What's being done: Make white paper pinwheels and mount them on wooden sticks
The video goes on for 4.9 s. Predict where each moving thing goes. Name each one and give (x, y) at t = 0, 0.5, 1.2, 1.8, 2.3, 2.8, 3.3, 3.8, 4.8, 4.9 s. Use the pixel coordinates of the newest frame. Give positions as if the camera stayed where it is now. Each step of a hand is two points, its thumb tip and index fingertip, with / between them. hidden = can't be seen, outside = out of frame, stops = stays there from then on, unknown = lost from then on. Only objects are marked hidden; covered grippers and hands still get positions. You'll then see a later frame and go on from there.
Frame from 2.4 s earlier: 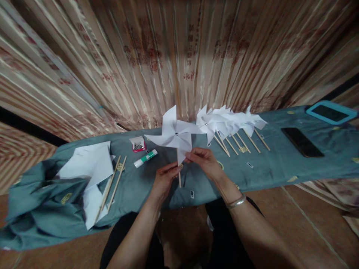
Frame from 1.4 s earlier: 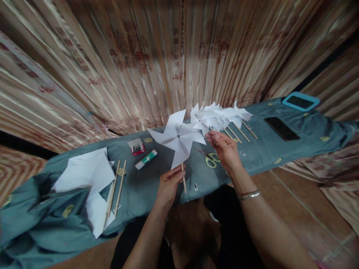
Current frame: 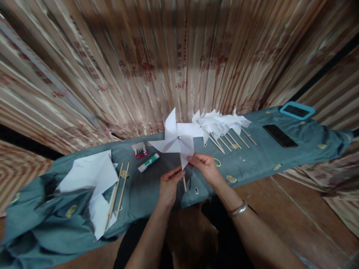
white paper pinwheel on a wooden stick: (179, 139) (181, 139) (187, 144) (185, 143) (182, 143) (181, 142) (182, 142) (183, 143) (173, 140) (173, 140)
right hand: (187, 158)/(188, 165) (180, 162)/(186, 170) (211, 144)/(211, 141) (206, 148)/(207, 150) (200, 152)/(200, 156) (196, 156)/(197, 160) (189, 159)/(191, 165) (182, 165)/(185, 171) (178, 181)/(179, 184) (179, 180)/(179, 183)

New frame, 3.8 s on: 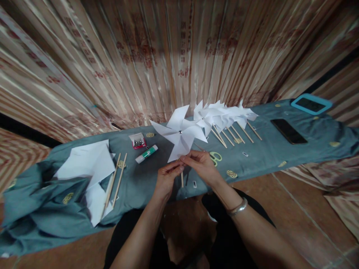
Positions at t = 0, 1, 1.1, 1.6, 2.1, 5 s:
white paper pinwheel on a wooden stick: (181, 133) (170, 130) (170, 130) (191, 106) (199, 117) (197, 120)
left hand: (186, 167)/(183, 161) (181, 161)/(178, 157) (182, 161)/(179, 157) (181, 162)/(178, 158) (180, 164)/(177, 159) (158, 159)/(175, 160)
right hand: (179, 157)/(183, 164) (175, 173)/(176, 177) (176, 173)/(177, 176) (201, 146)/(205, 152) (209, 145)/(211, 146) (106, 176)/(110, 178)

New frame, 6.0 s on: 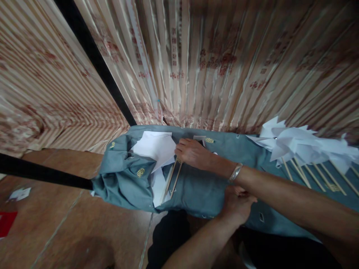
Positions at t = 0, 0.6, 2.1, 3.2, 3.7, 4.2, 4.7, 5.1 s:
square white paper sheet: (159, 146) (249, 144) (266, 189) (299, 189) (291, 187) (321, 188) outside (303, 190)
left hand: (263, 193)/(257, 199) (248, 188)/(247, 184) (233, 197)/(231, 183) (232, 192)/(235, 192) (224, 187)/(218, 184) (231, 181)/(219, 166) (246, 185)/(227, 154) (252, 207)/(260, 205)
right hand: (178, 154)/(179, 156) (283, 153)/(280, 156) (247, 179)/(242, 180) (350, 251)/(326, 239) (289, 193)/(275, 173) (297, 185)/(294, 185) (300, 197)/(295, 193) (266, 206)/(257, 202)

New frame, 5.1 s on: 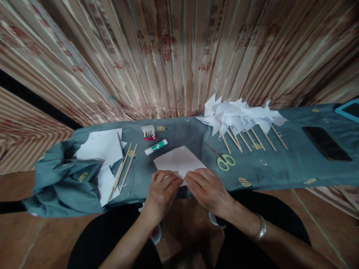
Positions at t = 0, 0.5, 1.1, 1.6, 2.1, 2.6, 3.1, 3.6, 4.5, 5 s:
square white paper sheet: (179, 163) (185, 170) (182, 168) (182, 168) (183, 168) (182, 167) (184, 168) (188, 167) (185, 171) (183, 170)
left hand: (179, 184)/(185, 180) (172, 185)/(178, 182) (184, 195)/(190, 179) (189, 201)/(190, 180) (190, 201)/(190, 180) (190, 199)/(189, 180) (186, 197)/(190, 179) (184, 198)/(189, 179) (160, 210)/(167, 191) (165, 209)/(166, 188)
right hand: (191, 180)/(186, 178) (199, 176)/(197, 178) (187, 158)/(186, 160) (187, 158)/(187, 159) (187, 158)/(188, 159) (188, 164)/(189, 151) (194, 174)/(195, 157) (216, 169)/(218, 153) (204, 179)/(194, 177) (190, 167)/(187, 155)

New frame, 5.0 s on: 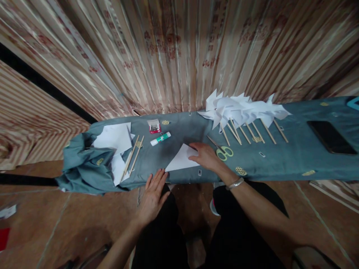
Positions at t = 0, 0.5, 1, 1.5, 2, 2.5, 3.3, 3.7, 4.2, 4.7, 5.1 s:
square white paper sheet: (183, 158) (180, 155) (182, 156) (184, 157) (185, 152) (177, 149) (182, 162) (183, 158) (183, 155) stops
left hand: (167, 190)/(168, 173) (160, 169)/(157, 158) (177, 157)/(178, 154) (177, 157)/(179, 155) (174, 159)/(176, 163) (172, 159)/(169, 147) (169, 172)/(178, 170) (173, 171)/(176, 169) (180, 171)/(187, 158) (189, 181)/(189, 162) (190, 182)/(189, 161)
right hand: (190, 156)/(188, 146) (190, 151)/(188, 152) (192, 151)/(191, 152) (194, 150)/(194, 152) (194, 153)/(189, 139) (188, 162)/(182, 161) (197, 172)/(191, 173) (199, 166)/(197, 169) (197, 158)/(198, 161) stops

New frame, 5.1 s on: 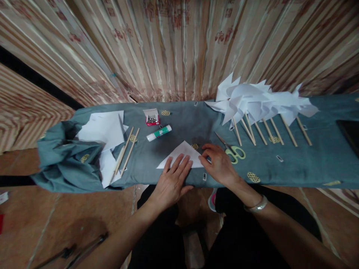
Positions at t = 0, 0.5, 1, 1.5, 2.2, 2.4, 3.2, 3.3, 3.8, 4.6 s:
square white paper sheet: (184, 155) (184, 155) (183, 155) (184, 155) (185, 157) (185, 158) (186, 158) (186, 158) (184, 159) (173, 148)
left hand: (192, 186)/(192, 162) (191, 185)/(192, 163) (191, 186)/(191, 163) (193, 188)/(191, 163) (178, 190)/(178, 165) (168, 192)/(167, 168) (165, 192)/(162, 170) (165, 192)/(161, 170) (164, 191)/(161, 170) (153, 168)/(165, 158)
right hand: (200, 156)/(201, 160) (200, 155)/(201, 160) (196, 161)/(198, 150) (193, 164)/(196, 150) (198, 164)/(198, 151) (204, 164)/(202, 151) (221, 163)/(208, 155) (216, 160)/(206, 153) (201, 157)/(199, 157) (194, 165)/(190, 167)

